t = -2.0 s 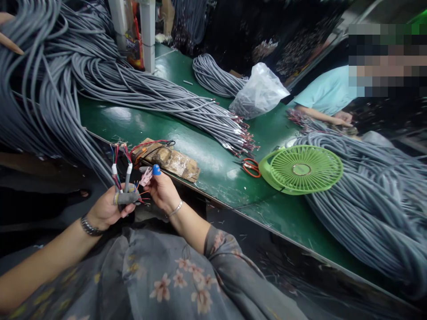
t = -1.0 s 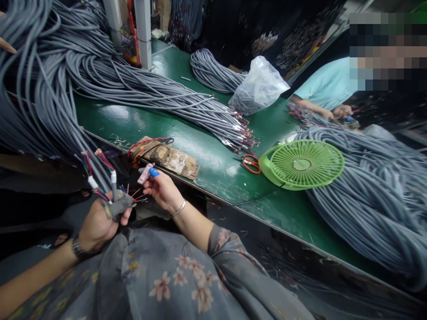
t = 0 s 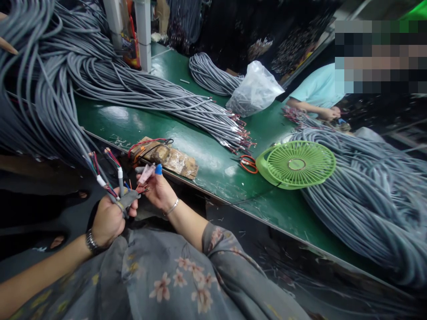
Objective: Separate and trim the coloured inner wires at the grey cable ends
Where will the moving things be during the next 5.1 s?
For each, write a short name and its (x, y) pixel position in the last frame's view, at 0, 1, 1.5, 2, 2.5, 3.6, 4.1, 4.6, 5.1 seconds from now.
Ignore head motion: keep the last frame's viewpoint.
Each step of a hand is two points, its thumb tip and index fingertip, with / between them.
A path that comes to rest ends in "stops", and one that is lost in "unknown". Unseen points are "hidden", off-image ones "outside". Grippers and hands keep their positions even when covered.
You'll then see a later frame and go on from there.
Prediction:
bunch of grey cables with coloured wire ends: (117, 190) (113, 188) (114, 190) (119, 200) (125, 199) (120, 201) (112, 201) stops
left hand: (140, 194)/(133, 197) (136, 190)/(130, 193) (141, 189)/(132, 196) (142, 204)/(133, 209) (143, 210)/(136, 211) (139, 207)/(133, 208) (133, 206)/(129, 208) (133, 201)/(128, 205) (135, 205)/(129, 207)
right hand: (151, 158)/(139, 173) (148, 160)/(144, 171) (150, 160)/(146, 173) (136, 195)/(142, 196) (125, 195)/(137, 198) (122, 200)/(136, 198) (133, 189)/(138, 197) (125, 195)/(140, 199) (118, 197)/(131, 196)

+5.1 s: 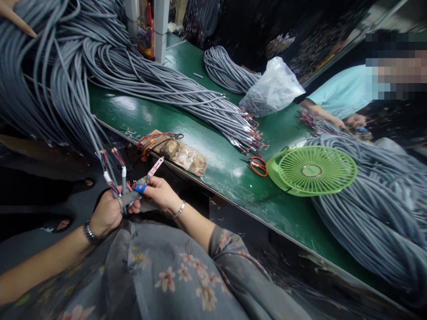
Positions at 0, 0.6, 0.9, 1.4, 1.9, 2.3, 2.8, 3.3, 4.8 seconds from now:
bunch of grey cables with coloured wire ends: (120, 189) (119, 190) (121, 190) (123, 191) (119, 184) (126, 174) (131, 174) (122, 180) (124, 178)
left hand: (141, 196)/(135, 198) (141, 195)/(133, 196) (142, 195)/(134, 197) (147, 195)/(133, 199) (143, 193)/(132, 192) (145, 181)/(138, 187) (152, 186)/(144, 187) (148, 189)/(136, 190) (148, 184)/(139, 184)

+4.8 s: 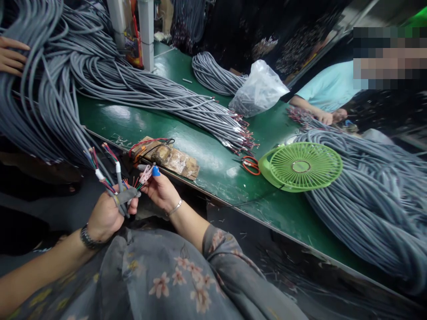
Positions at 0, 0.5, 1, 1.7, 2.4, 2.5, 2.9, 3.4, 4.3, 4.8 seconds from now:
bunch of grey cables with coloured wire ends: (116, 188) (119, 187) (112, 191) (111, 194) (114, 196) (112, 195) (109, 191) (118, 187) (112, 191) (118, 188)
left hand: (141, 192)/(132, 193) (144, 192)/(134, 193) (139, 196)/(130, 196) (138, 198)/(129, 197) (141, 200)/(131, 202) (141, 198)/(130, 200) (136, 194)/(129, 196) (142, 188)/(134, 194) (141, 194)/(133, 195) (141, 192)/(136, 192)
right hand: (147, 162)/(141, 171) (150, 159)/(141, 171) (147, 163)/(143, 175) (147, 170)/(139, 185) (127, 193)/(140, 196) (126, 192)/(140, 195) (139, 184)/(144, 189) (152, 160)/(149, 177) (147, 161)/(144, 174) (152, 158)/(141, 172)

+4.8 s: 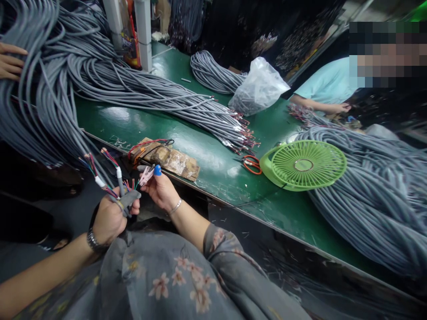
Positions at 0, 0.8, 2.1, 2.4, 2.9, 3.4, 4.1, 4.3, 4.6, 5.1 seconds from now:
bunch of grey cables with coloured wire ends: (117, 191) (109, 194) (105, 197) (124, 209) (134, 217) (123, 213) (124, 205) (123, 207) (125, 210) (121, 207)
left hand: (140, 195)/(135, 195) (135, 194)/(129, 197) (131, 195)/(133, 199) (151, 215)/(139, 227) (151, 233)/(143, 232) (137, 205)/(137, 202) (147, 200)/(136, 212) (143, 204)/(136, 214) (149, 214)/(138, 217) (144, 203)/(135, 216)
right hand: (151, 160)/(141, 174) (146, 164)/(144, 176) (156, 178)/(151, 186) (148, 201)/(151, 212) (143, 206)/(141, 208) (155, 213)/(147, 219) (140, 217)/(143, 216) (135, 201)/(143, 199) (127, 202)/(143, 201) (135, 198)/(146, 200)

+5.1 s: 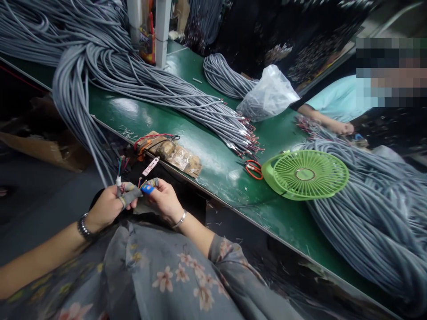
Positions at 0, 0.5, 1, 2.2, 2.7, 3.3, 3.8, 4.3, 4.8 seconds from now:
left hand: (145, 192)/(135, 203) (144, 190)/(134, 200) (149, 202)/(137, 206) (146, 198)/(136, 202) (148, 202)/(137, 210) (146, 192)/(134, 200) (143, 193)/(133, 201) (147, 196)/(133, 205) (145, 192)/(134, 201)
right hand: (138, 185)/(147, 189) (139, 184)/(146, 189) (133, 189)/(146, 190) (131, 187)/(144, 190) (146, 178)/(152, 183) (135, 186)/(143, 190) (142, 184)/(146, 182) (129, 189)/(140, 182) (137, 180)/(145, 180)

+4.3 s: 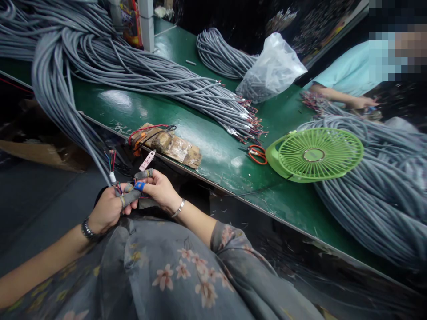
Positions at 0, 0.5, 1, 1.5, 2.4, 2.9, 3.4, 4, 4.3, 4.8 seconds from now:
bunch of grey cables with coloured wire ends: (121, 191) (118, 191) (117, 190) (109, 183) (124, 175) (119, 184) (119, 174) (117, 182) (112, 188) (114, 179)
left hand: (146, 192)/(134, 203) (144, 189)/(134, 199) (142, 189)/(133, 196) (134, 188)/(125, 193) (144, 181)/(137, 186) (139, 189)/(131, 196) (138, 180)/(130, 187) (139, 185)/(130, 192) (142, 187)/(129, 197) (143, 178)/(131, 189)
right hand: (126, 187)/(138, 178) (135, 177)/(143, 177) (131, 183)/(141, 184) (158, 157)/(153, 171) (151, 142)/(142, 156) (151, 147)/(142, 164) (144, 148)/(144, 160) (150, 144)/(140, 162) (142, 152)/(142, 165) (148, 152)/(146, 163)

